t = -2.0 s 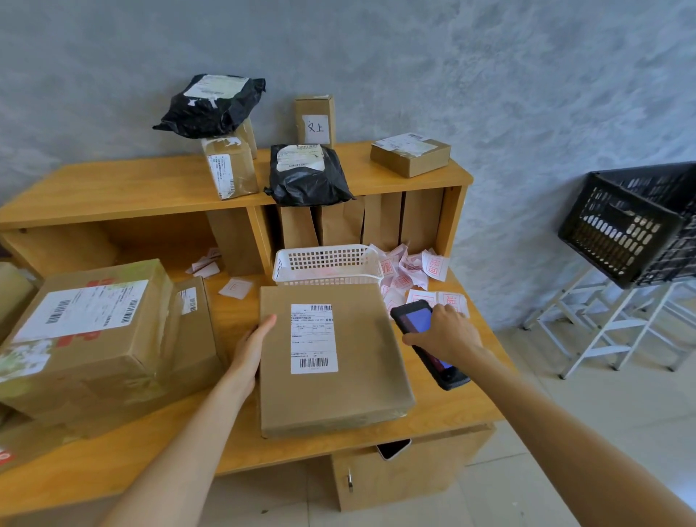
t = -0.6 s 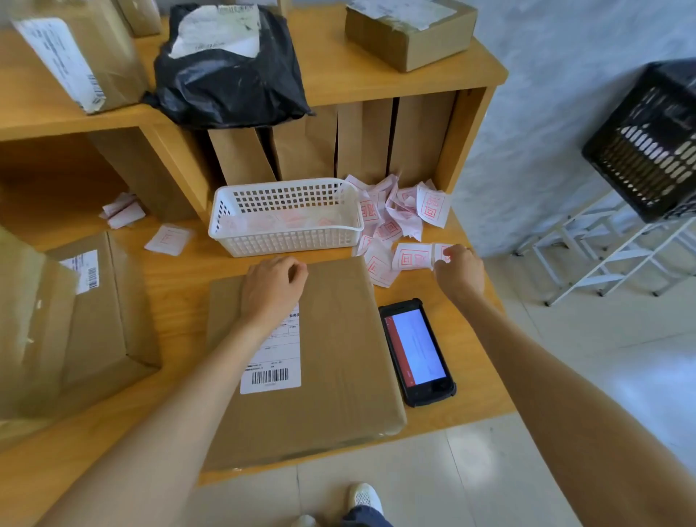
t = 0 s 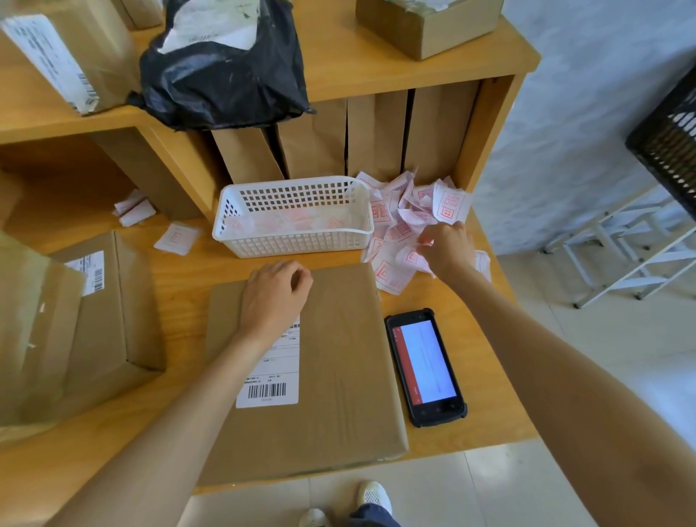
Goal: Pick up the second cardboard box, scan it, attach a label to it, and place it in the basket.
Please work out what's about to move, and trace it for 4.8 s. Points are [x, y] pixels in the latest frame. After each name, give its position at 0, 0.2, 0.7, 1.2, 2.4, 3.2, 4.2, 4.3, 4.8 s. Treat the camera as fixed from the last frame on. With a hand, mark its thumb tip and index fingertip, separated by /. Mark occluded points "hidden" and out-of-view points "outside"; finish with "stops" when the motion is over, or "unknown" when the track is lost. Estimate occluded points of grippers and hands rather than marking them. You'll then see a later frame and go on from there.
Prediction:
white label with red characters: [414, 256] [410, 244] [384, 234] [306, 273] [326, 244] [336, 298] [337, 301] [336, 302] [331, 301]
left hand: [305, 270]/[307, 280] [306, 269]/[308, 278] [300, 258]/[300, 256] [303, 244]/[308, 244] [312, 251]/[303, 250] [332, 314]/[313, 296] [330, 305]/[339, 299] [327, 304]/[336, 286] [327, 302]/[328, 266]
right hand: [422, 241]/[423, 235] [417, 234]/[420, 228] [391, 228]/[398, 227] [316, 261]/[318, 253] [336, 252]/[341, 252] [350, 304]/[369, 312] [355, 301]/[340, 290] [351, 307]/[338, 295] [329, 309]/[334, 271]

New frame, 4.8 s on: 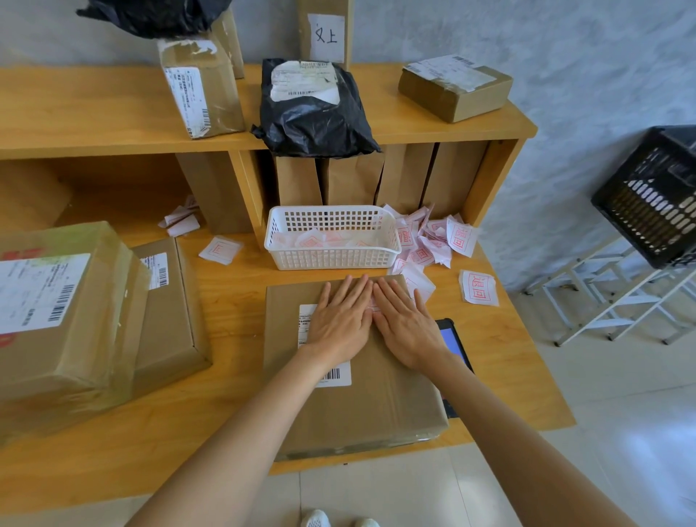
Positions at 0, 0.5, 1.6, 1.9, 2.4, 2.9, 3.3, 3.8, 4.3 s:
flat brown cardboard box: [351, 365] [351, 365] [342, 340] [391, 267] outside outside outside outside outside
white label with red characters: [373, 303] [373, 303] [386, 278] [452, 194] outside outside outside outside outside
left hand: [370, 304]/[369, 275] [349, 306]/[340, 274] [273, 305]/[290, 303] [310, 222]/[319, 217] [599, 172]/[580, 169] outside outside outside outside
right hand: [375, 308]/[375, 280] [389, 304]/[398, 278] [412, 309]/[401, 303] [477, 238]/[468, 226] outside outside outside outside outside

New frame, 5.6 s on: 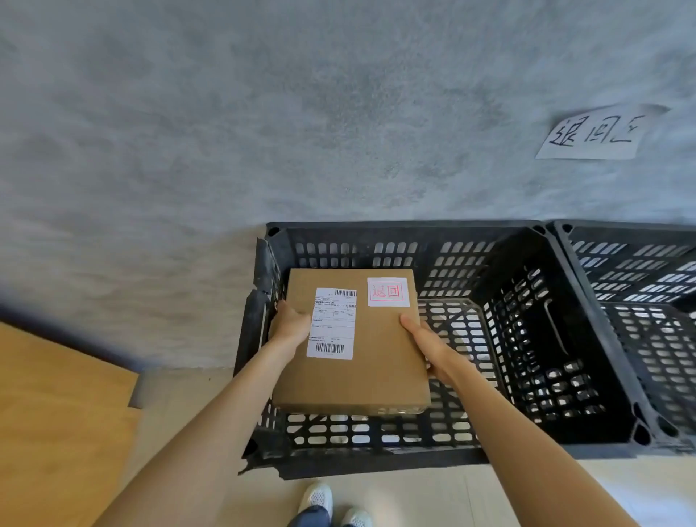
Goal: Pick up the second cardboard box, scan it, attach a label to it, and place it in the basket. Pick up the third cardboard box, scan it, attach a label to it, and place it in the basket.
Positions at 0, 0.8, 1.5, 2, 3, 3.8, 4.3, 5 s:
flat brown cardboard box: [352, 339] [348, 360] hidden hidden hidden hidden hidden hidden
white label with red characters: [388, 291] [384, 307] hidden hidden hidden hidden hidden hidden
left hand: [314, 311]/[294, 304] [253, 246]/[228, 205] unknown
right hand: [405, 315]/[406, 319] [355, 257]/[395, 226] unknown

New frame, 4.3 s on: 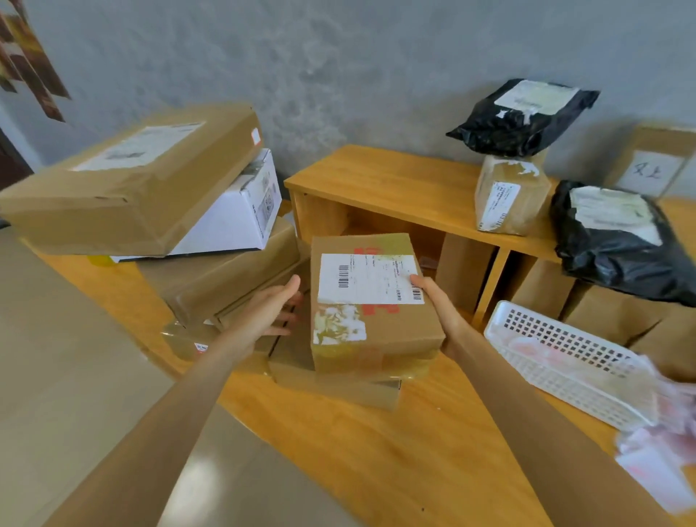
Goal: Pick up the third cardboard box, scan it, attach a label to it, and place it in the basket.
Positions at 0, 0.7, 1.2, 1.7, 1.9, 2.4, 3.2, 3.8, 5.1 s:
taped cardboard box with red print: [372, 302] [378, 295] [382, 290] [439, 316] [476, 358] [529, 423] [548, 418] [545, 415] [568, 457]

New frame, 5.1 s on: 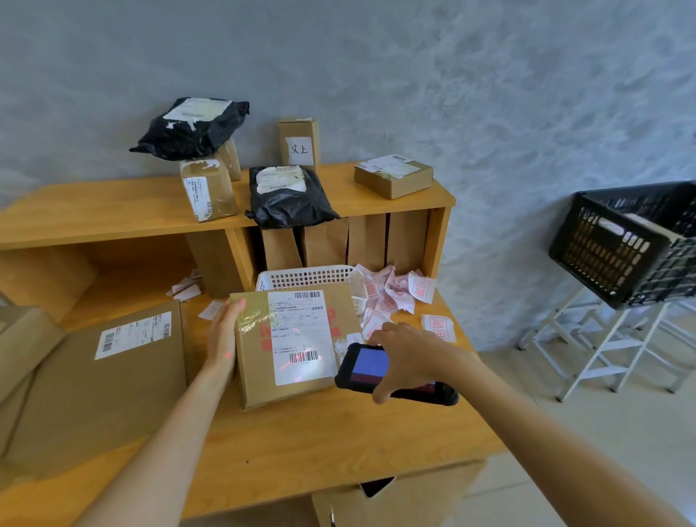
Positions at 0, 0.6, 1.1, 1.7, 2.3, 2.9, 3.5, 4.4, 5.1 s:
black handheld scanner: [396, 376] [420, 382] [435, 391] [412, 401] stops
taped cardboard box with red print: [298, 341] [301, 344] [307, 366] [319, 367] stops
white label with red characters: [438, 327] [438, 327] [438, 327] [438, 327] [436, 327] [421, 316] [344, 298] [327, 289] [333, 287]
left hand: [245, 299]/[252, 303] [246, 305]/[254, 306] [248, 322]/[268, 336] [271, 322]/[276, 317] [346, 301]/[335, 323] [345, 301]/[340, 318] [343, 274]/[344, 278] [320, 270]/[322, 273] [285, 265]/[286, 264]
right hand: [368, 394]/[368, 342] [393, 402]/[389, 348] [401, 390]/[429, 359] [385, 382]/[421, 365] [446, 332]/[455, 324] [430, 314]/[433, 315] [350, 282]/[349, 279] [326, 272]/[325, 270] [330, 274]/[329, 263]

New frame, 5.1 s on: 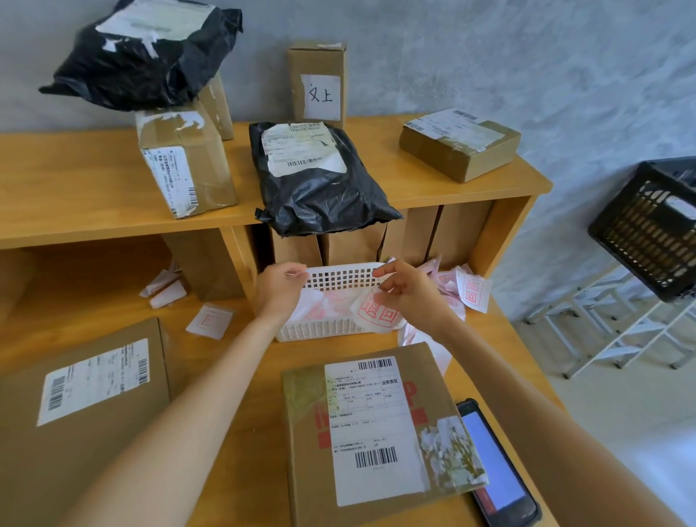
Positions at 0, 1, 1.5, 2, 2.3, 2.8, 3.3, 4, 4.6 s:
white label with red characters: [378, 311] [424, 386] [453, 452] [452, 460] [455, 464] [458, 470] [456, 470] [463, 483] [463, 483]
left hand: [305, 272]/[305, 268] [388, 372]/[394, 375] [434, 469]/[416, 445] [433, 472]/[415, 452] [451, 472]/[414, 442] [422, 477]/[391, 436] [427, 474]/[414, 426] [456, 488]/[431, 425] [447, 489]/[416, 415]
right hand: [376, 295]/[375, 278] [423, 368]/[428, 363] [458, 442]/[470, 444] [453, 449]/[471, 450] [456, 462]/[485, 449] [463, 468]/[496, 459] [453, 433]/[479, 443] [461, 481]/[439, 423] [482, 442]/[466, 398]

